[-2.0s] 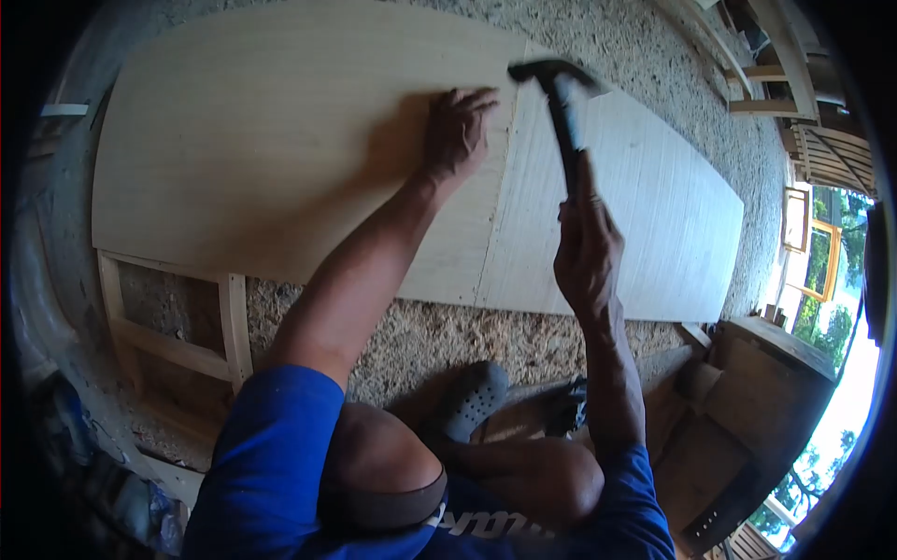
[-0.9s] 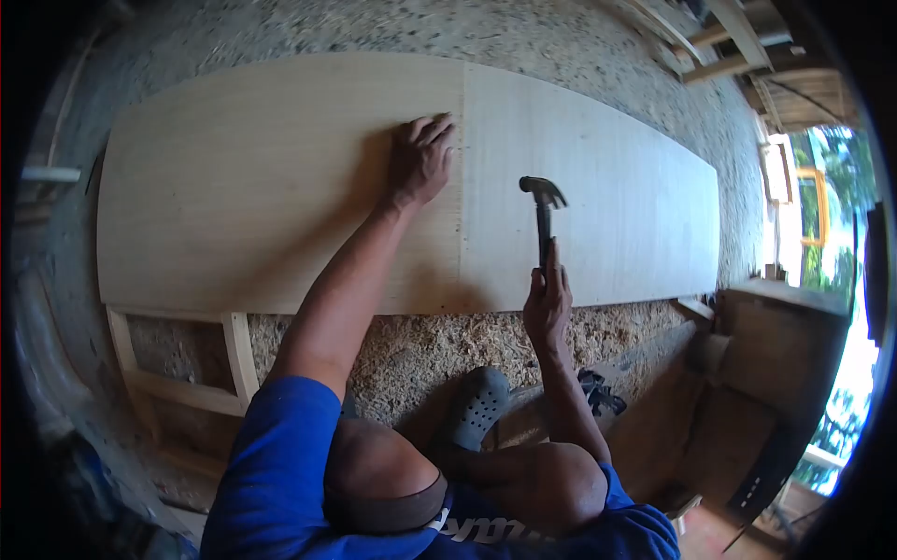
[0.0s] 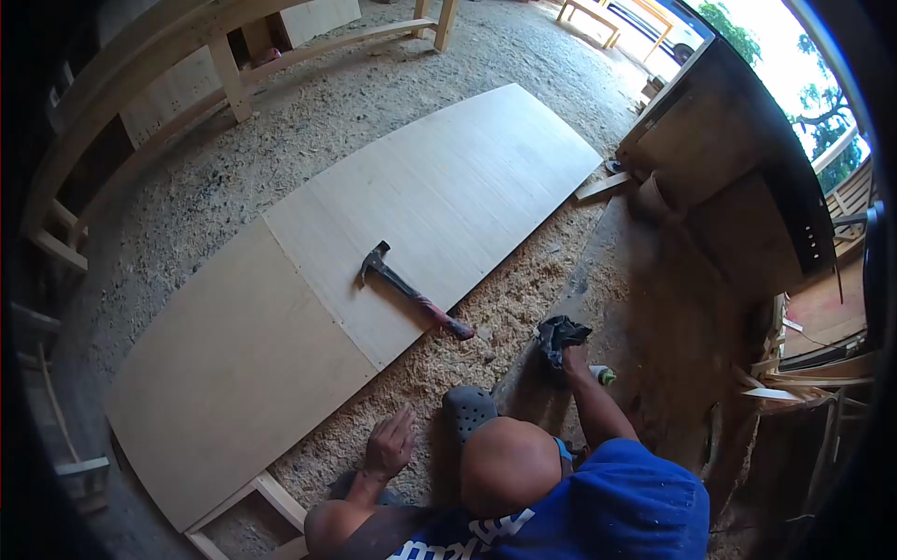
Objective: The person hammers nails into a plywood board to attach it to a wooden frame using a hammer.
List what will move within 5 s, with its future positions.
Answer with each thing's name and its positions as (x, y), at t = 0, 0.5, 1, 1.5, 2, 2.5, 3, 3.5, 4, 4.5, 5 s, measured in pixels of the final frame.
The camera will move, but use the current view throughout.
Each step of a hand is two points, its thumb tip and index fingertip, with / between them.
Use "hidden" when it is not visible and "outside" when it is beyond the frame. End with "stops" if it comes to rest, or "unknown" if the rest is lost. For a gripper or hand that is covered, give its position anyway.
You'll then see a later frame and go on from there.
claw hammer with black and red handle: (406, 290) (406, 290) (406, 290) (402, 279) (343, 228) (269, 184) (259, 193) (273, 207) (263, 183) (281, 200) (293, 189)
left hand: (414, 437)/(414, 416) (400, 390)/(401, 375) (372, 356)/(371, 345) (249, 220)/(246, 223) (255, 215)/(253, 218) (254, 217)/(254, 216) (254, 217)/(253, 217) (257, 222)/(255, 221) (247, 232)/(228, 214) stops
right hand: (556, 332)/(558, 328) (569, 342)/(571, 341) (374, 353)/(379, 342) (406, 301)/(401, 279) (336, 238)/(325, 218) (263, 197)/(246, 177) (257, 207)/(236, 181) (276, 216)/(258, 195) (256, 206)/(240, 180) (279, 210)/(263, 189) (285, 208)/(271, 183)

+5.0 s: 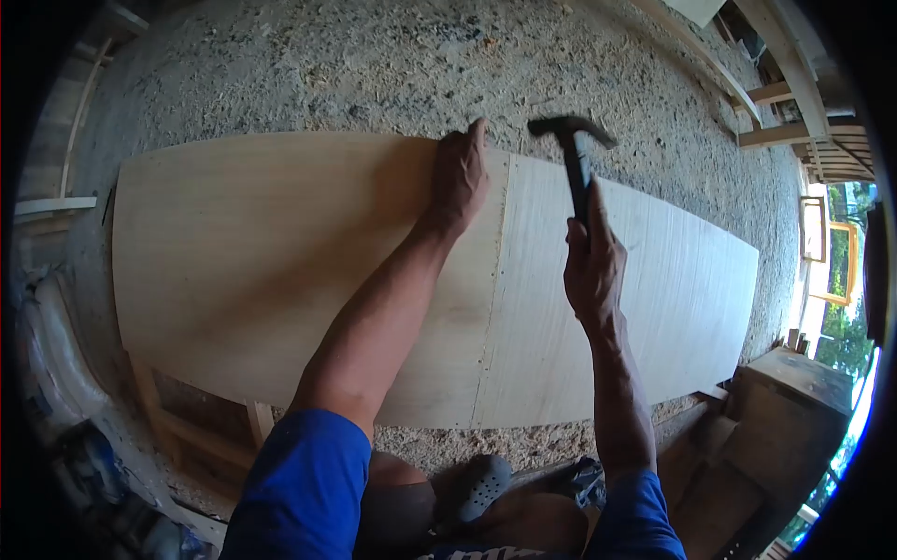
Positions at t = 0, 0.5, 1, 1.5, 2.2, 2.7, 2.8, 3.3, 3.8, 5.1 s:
claw hammer with black and red handle: (579, 179) (588, 276) (577, 333) (578, 339) stops
left hand: (467, 151)/(479, 117) (522, 174)/(503, 140) (494, 332)/(502, 285) (410, 493)/(435, 481) (284, 414)/(291, 398) (283, 413)/(285, 392) (281, 414)/(284, 392) (259, 409)/(266, 390) (370, 476)/(367, 463) (296, 418)/(294, 414)
right hand: (570, 222)/(588, 176) (581, 307)/(601, 278) (567, 407)/(594, 387) (581, 489)/(586, 483) (574, 488)/(571, 487) (582, 479)/(577, 479) (583, 478)/(578, 478) (583, 484)/(582, 483) (513, 489)/(512, 481) (561, 383)/(578, 370)

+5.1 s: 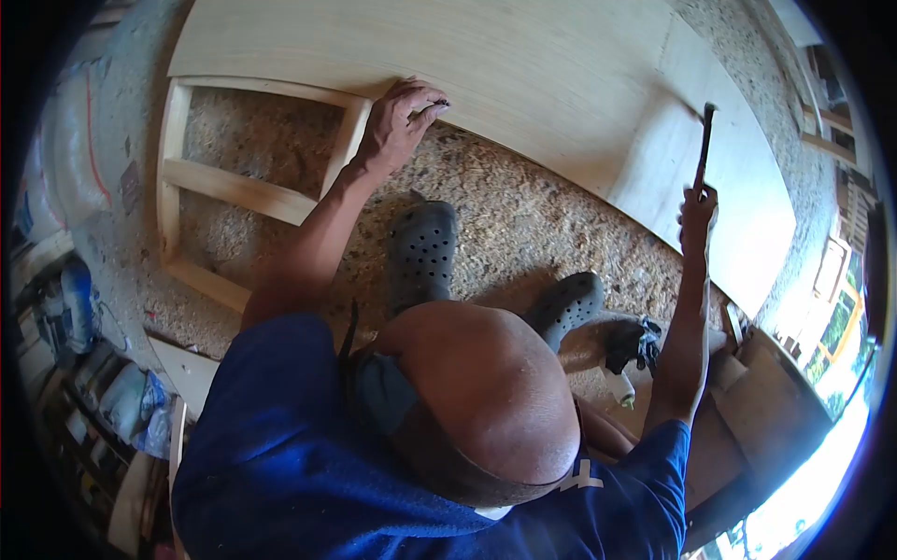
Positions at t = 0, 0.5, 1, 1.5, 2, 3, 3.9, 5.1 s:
claw hammer with black and red handle: (704, 157) (639, 170) (541, 173) (576, 163) (582, 153) (551, 176) (660, 186) (660, 186)
left hand: (443, 108)/(445, 100) (495, 131)/(499, 123) (490, 135)/(496, 125) (490, 135)/(497, 120) (455, 115)/(481, 100) (459, 119)/(484, 101) (413, 112)/(445, 87) (455, 153)/(457, 118)
right hand: (687, 186)/(700, 182) (617, 211)/(625, 186) (558, 224)/(563, 170) (577, 219)/(600, 172) (578, 216)/(595, 169) (566, 209)/(565, 176) (697, 267)/(701, 253) (662, 306)/(659, 304)

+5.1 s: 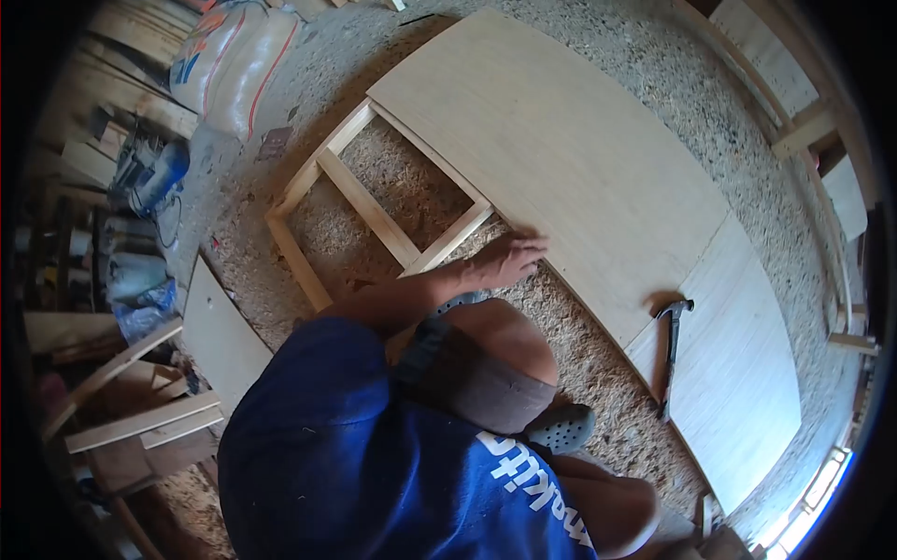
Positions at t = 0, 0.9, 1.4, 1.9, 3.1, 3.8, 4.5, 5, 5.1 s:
claw hammer with black and red handle: (671, 353) (671, 353) (671, 353) (671, 353) (524, 203) (539, 149) (517, 212) (527, 195) (567, 227)
left hand: (530, 268)/(542, 246) (548, 308)/(558, 302) (598, 320)/(609, 310) (551, 278)/(557, 279) (492, 192)/(496, 186) (484, 189)/(495, 179) (454, 176)/(477, 158) stops
right hand: (641, 464)/(639, 461) (655, 471)/(654, 469) (666, 391)/(663, 389) (589, 314)/(597, 305) (524, 238)/(528, 194) (518, 195)/(541, 156) (527, 233)/(530, 208) (529, 225)/(532, 193) (532, 233)/(536, 201)

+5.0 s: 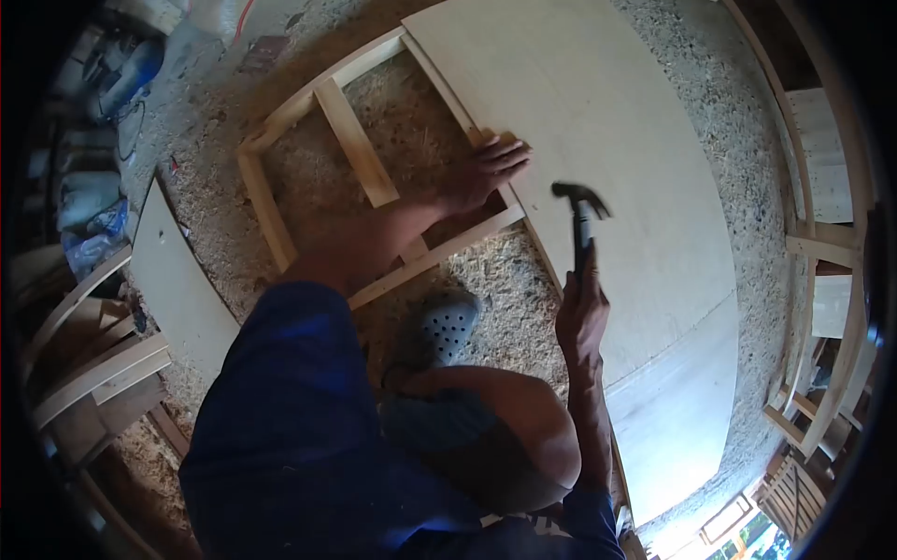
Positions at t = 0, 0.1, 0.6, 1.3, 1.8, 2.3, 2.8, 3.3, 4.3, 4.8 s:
claw hammer with black and red handle: (582, 238) (615, 298) (600, 259) (598, 283) (580, 287) (540, 168) (400, 46) (405, 49) (630, 332) (624, 333)
left hand: (492, 166)/(529, 154) (490, 172)/(529, 160) (488, 168)/(527, 157) (445, 98)/(431, 98) (446, 72)/(461, 79) (461, 91)/(472, 100) (463, 101)/(472, 103) (451, 95)/(460, 90) (464, 93)/(473, 99) (458, 94)/(463, 98)
right hand: (574, 276)/(591, 244) (576, 289)/(595, 259) (588, 295)/(614, 267) (587, 313)/(600, 293) (573, 307)/(583, 290) (545, 210)/(541, 161) (408, 67)/(375, 40) (411, 77)/(390, 42) (627, 355)/(640, 335) (602, 485)/(613, 470)

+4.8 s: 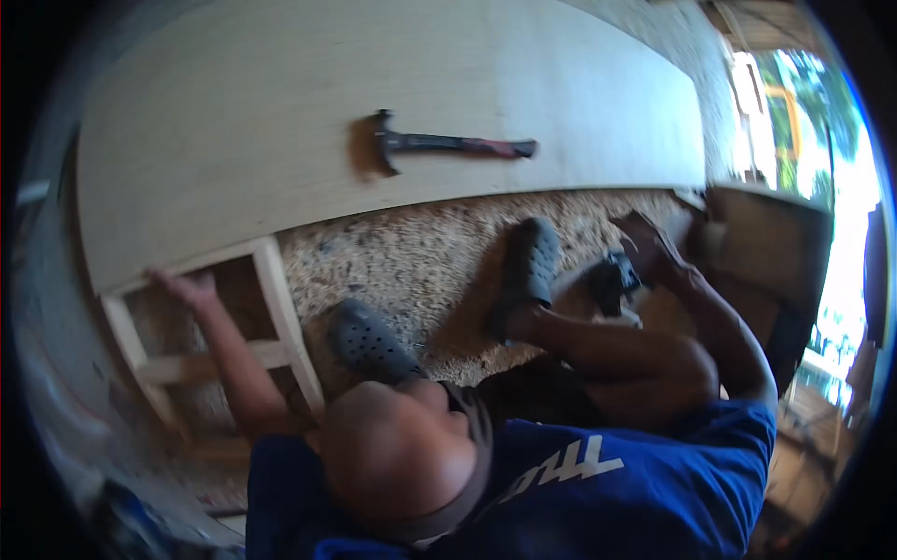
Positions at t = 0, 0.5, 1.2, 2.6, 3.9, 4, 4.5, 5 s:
claw hammer with black and red handle: (446, 144) (446, 144) (446, 144) (436, 139) (182, 222) (199, 232) (179, 214) (177, 213)
left hand: (153, 270)/(164, 252) (411, 389)/(393, 350) (476, 417)/(449, 426) (195, 272)/(197, 264) (171, 258)/(164, 254) (169, 260)/(162, 257) (175, 260)/(168, 254) (163, 283)/(138, 260)
right hand: (624, 240)/(612, 220) (621, 279)/(618, 281) (574, 354)/(575, 361) (430, 177)/(421, 144) (196, 271)/(147, 250) (209, 260)/(162, 244) (187, 265)/(149, 236) (181, 263)/(156, 242)

